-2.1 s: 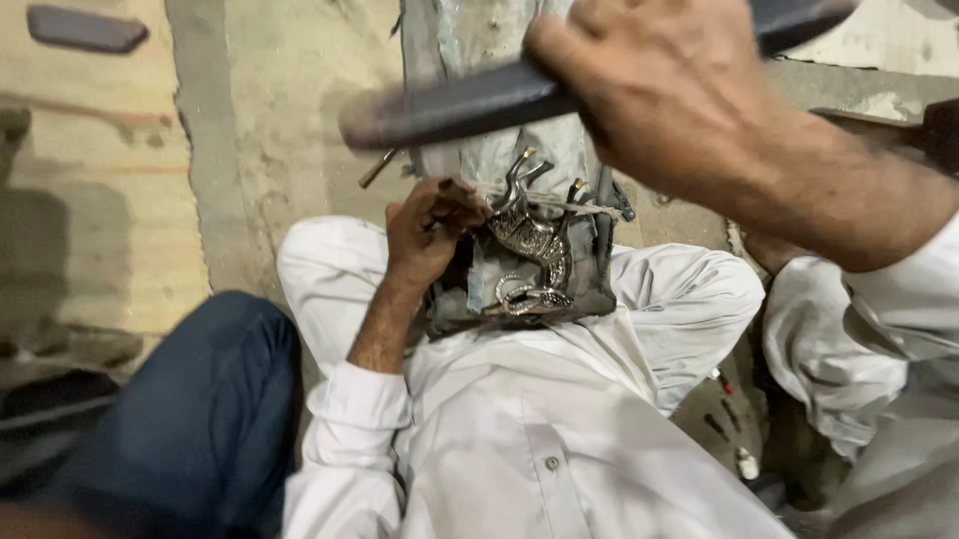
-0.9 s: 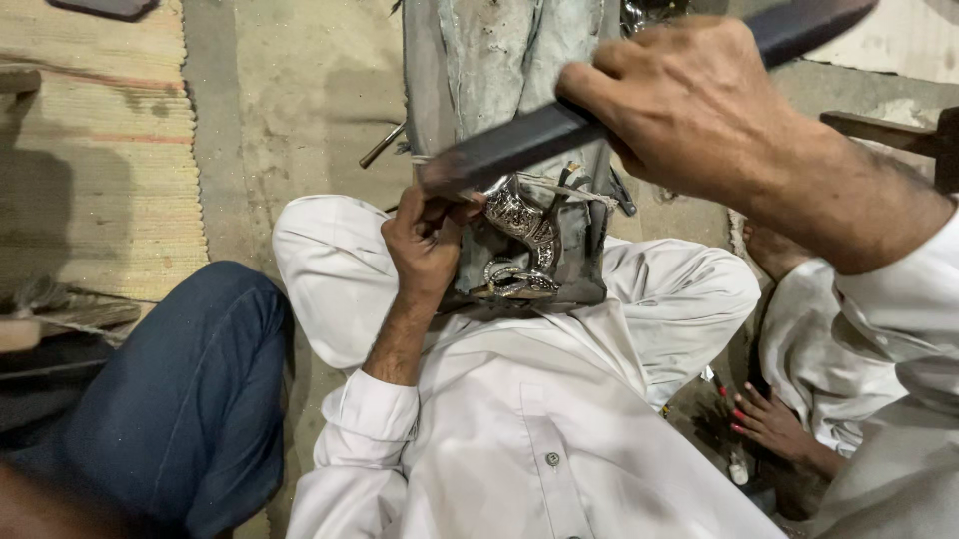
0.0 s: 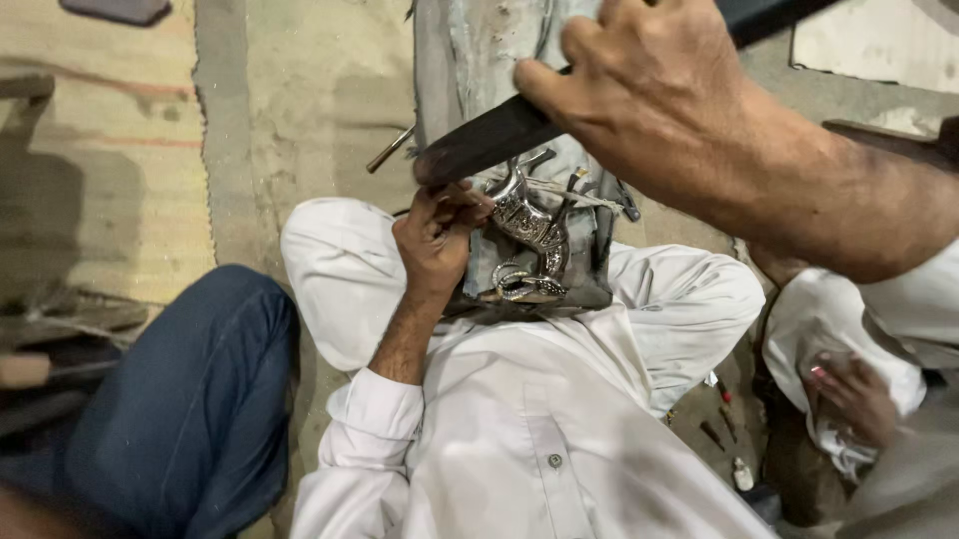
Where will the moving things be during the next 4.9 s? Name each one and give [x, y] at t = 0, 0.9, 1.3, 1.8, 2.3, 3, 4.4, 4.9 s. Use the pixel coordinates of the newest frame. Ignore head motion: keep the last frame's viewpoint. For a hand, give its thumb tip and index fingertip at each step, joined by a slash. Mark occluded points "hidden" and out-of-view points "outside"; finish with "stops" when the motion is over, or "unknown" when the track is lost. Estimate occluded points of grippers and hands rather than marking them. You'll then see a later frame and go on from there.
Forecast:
dark wooden mallet stick: [637, 78] [659, 85] [680, 90] [662, 99] [664, 108] [651, 106] [631, 121] [620, 102]
small metal chisel: [441, 213] [452, 218] [449, 221] [447, 222] [450, 224] [452, 226] [456, 242] [458, 234]
left hand: [473, 203]/[465, 183] [476, 209]/[461, 185] [477, 210]/[466, 191] [474, 215]/[466, 195] [476, 213]/[465, 188] [484, 216]/[465, 182] stops
right hand: [571, 77]/[575, 62] [620, 83]/[613, 68] [623, 88]/[606, 74] [591, 89]/[611, 77] [636, 124]/[628, 99] [606, 106]/[617, 92] [607, 126]/[605, 103] [580, 106]/[586, 83]

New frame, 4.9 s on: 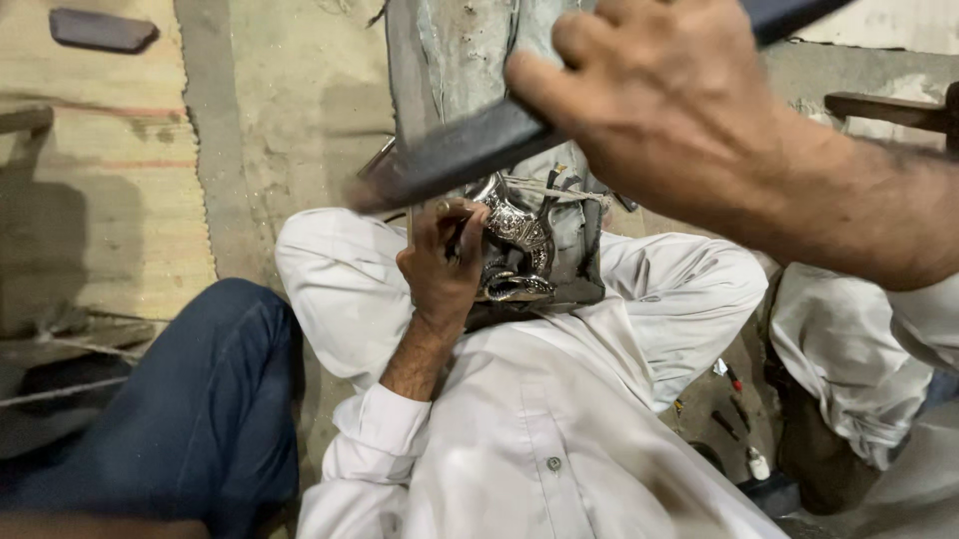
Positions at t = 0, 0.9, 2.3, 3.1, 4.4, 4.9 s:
dark wooden mallet stick: [599, 93] [596, 96] [623, 236] [654, 195] [574, 220] [570, 208]
small metal chisel: [454, 235] [454, 227] [522, 194] [522, 194] [428, 177] [434, 161]
left hand: [483, 212]/[453, 201] [482, 213]/[454, 203] [514, 222]/[530, 177] [510, 218]/[523, 176] [437, 205]/[420, 160] [439, 178]/[436, 136]
right hand: [559, 100]/[564, 77] [567, 92]/[568, 78] [607, 264]/[617, 241] [651, 207]/[654, 177] [544, 262]/[568, 216] [537, 247]/[562, 200]

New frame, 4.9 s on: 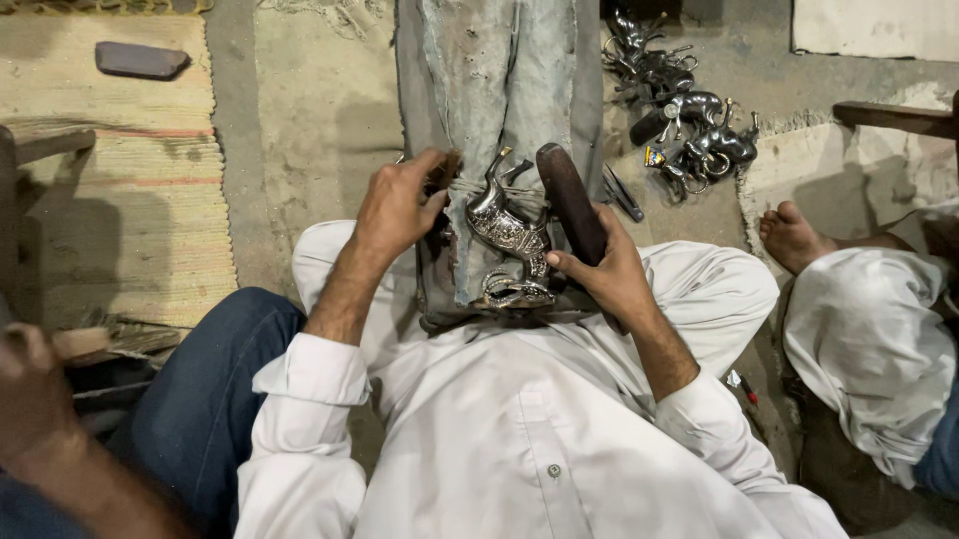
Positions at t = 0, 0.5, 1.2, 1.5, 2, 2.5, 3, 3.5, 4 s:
dark wooden mallet stick: [578, 217] [571, 215] [596, 242] [610, 241] [633, 191] [656, 165] [654, 192] [652, 184] [663, 168]
small metal chisel: [445, 174] [432, 150] [451, 181] [514, 184] [524, 191] [528, 191] [531, 196] [528, 200] [532, 205]
left hand: [449, 190]/[447, 150] [442, 171]/[432, 130] [469, 208]/[460, 171] [516, 214]/[517, 162] [519, 221]/[527, 174] [522, 224]/[532, 178] [523, 225]/[530, 182] [524, 231]/[531, 187] [527, 232]/[535, 189]
right hand: [546, 256]/[570, 209] [542, 258]/[566, 210] [562, 257]/[574, 237] [590, 261]/[586, 236] [634, 218]/[638, 168] [646, 207]/[649, 163] [656, 212]/[656, 173] stops

